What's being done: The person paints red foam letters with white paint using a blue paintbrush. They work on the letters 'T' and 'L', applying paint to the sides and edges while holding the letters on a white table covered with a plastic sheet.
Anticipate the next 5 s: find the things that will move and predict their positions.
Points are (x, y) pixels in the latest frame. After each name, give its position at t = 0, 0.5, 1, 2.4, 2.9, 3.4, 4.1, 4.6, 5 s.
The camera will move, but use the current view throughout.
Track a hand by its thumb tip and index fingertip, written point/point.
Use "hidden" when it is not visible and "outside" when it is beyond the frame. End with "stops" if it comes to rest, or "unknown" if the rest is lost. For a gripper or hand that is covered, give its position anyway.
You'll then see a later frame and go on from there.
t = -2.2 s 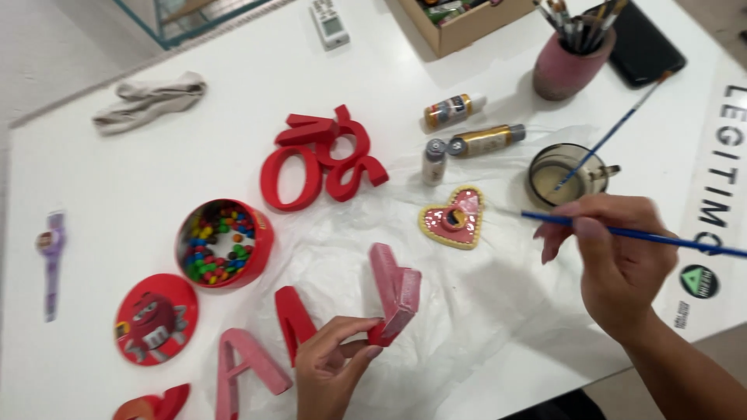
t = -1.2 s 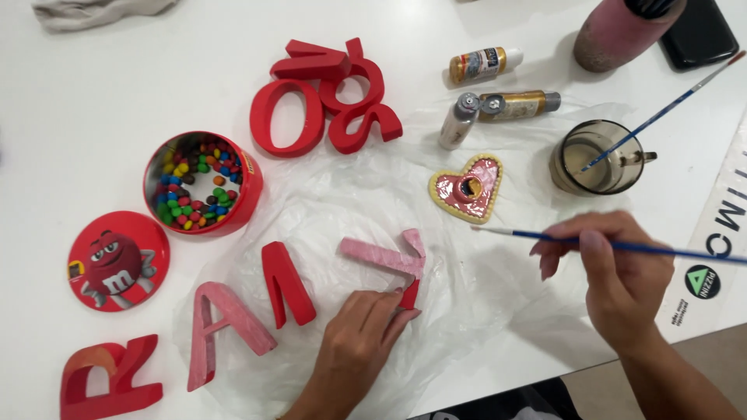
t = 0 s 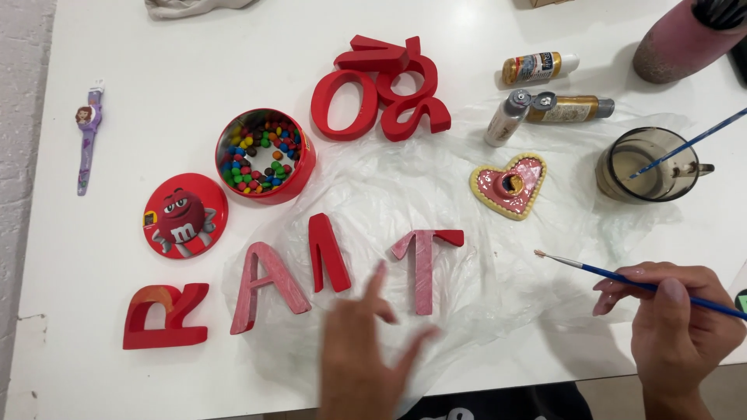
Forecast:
pink-painted foam letter T: (423, 265) (423, 265) (423, 265) (423, 265) (423, 265) (403, 267) (415, 266) (435, 286) (424, 272)
blue flat-tipped paintbrush: (648, 286) (585, 283) (557, 275) (564, 287) (545, 277) (555, 276) (574, 286) (608, 288) (571, 292)
left hand: (431, 323)/(378, 268) (383, 281)/(370, 251) (389, 271)/(375, 258) (441, 309)/(430, 294) (402, 306)/(362, 298) (402, 304)/(377, 312) (405, 306)/(380, 301) (413, 320)/(390, 307) (429, 320)/(395, 302)
right hand: (668, 281)/(640, 277) (568, 277)/(545, 259) (535, 267)/(513, 253) (541, 275)/(511, 269) (515, 270)/(501, 264) (528, 268)/(514, 258) (546, 276)/(531, 268) (583, 278)/(568, 267) (542, 283)/(529, 275)

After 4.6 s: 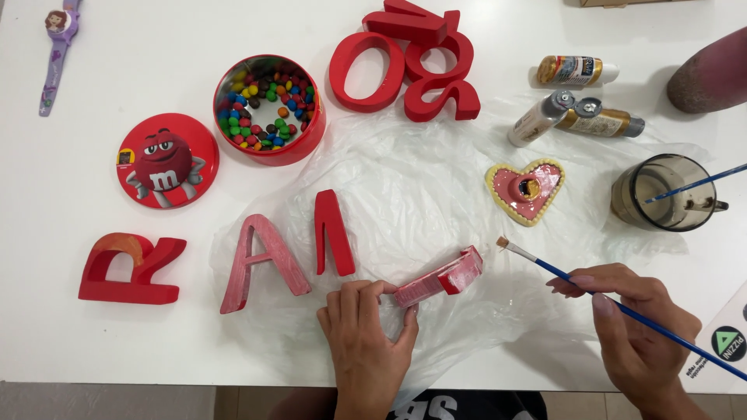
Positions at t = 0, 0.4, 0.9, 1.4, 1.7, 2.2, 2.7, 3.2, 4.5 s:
pink-painted foam letter T: (438, 279) (429, 263) (417, 254) stops
blue flat-tipped paintbrush: (622, 308) (586, 306) (599, 298) (567, 261) (512, 194) (481, 197) (488, 192) (572, 186) (536, 295)
left hand: (407, 309)/(388, 293) (425, 313)/(395, 289) (379, 278)/(386, 253) (371, 270)/(392, 246) (348, 255)/(385, 242) (361, 243)/(389, 235) (363, 245)/(390, 235) (354, 240)/(383, 230) (445, 318)/(420, 278)
right hand: (598, 294)/(583, 280) (557, 293)/(543, 282) (571, 284)/(558, 273) (541, 256)/(524, 245) (489, 197)/(470, 208) (465, 198)/(447, 211) (470, 192)/(453, 205) (537, 188)/(517, 192) (511, 287)/(502, 273)

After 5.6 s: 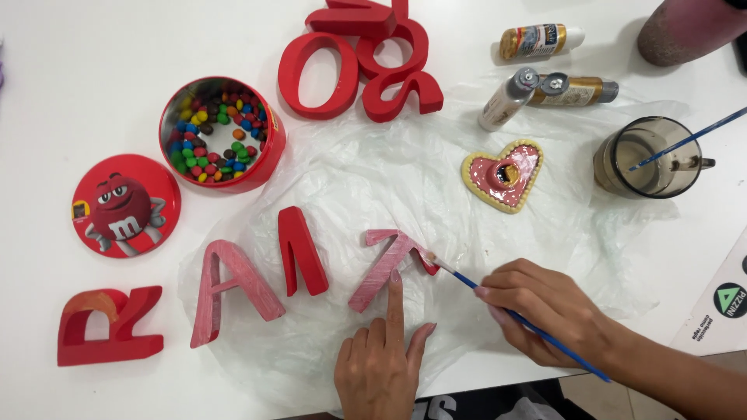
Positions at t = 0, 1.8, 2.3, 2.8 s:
blue flat-tipped paintbrush: (517, 316) (609, 179) (622, 176) outside
right hand: (489, 307)/(482, 293) (581, 170)/(576, 172) (601, 165)/(592, 178) outside

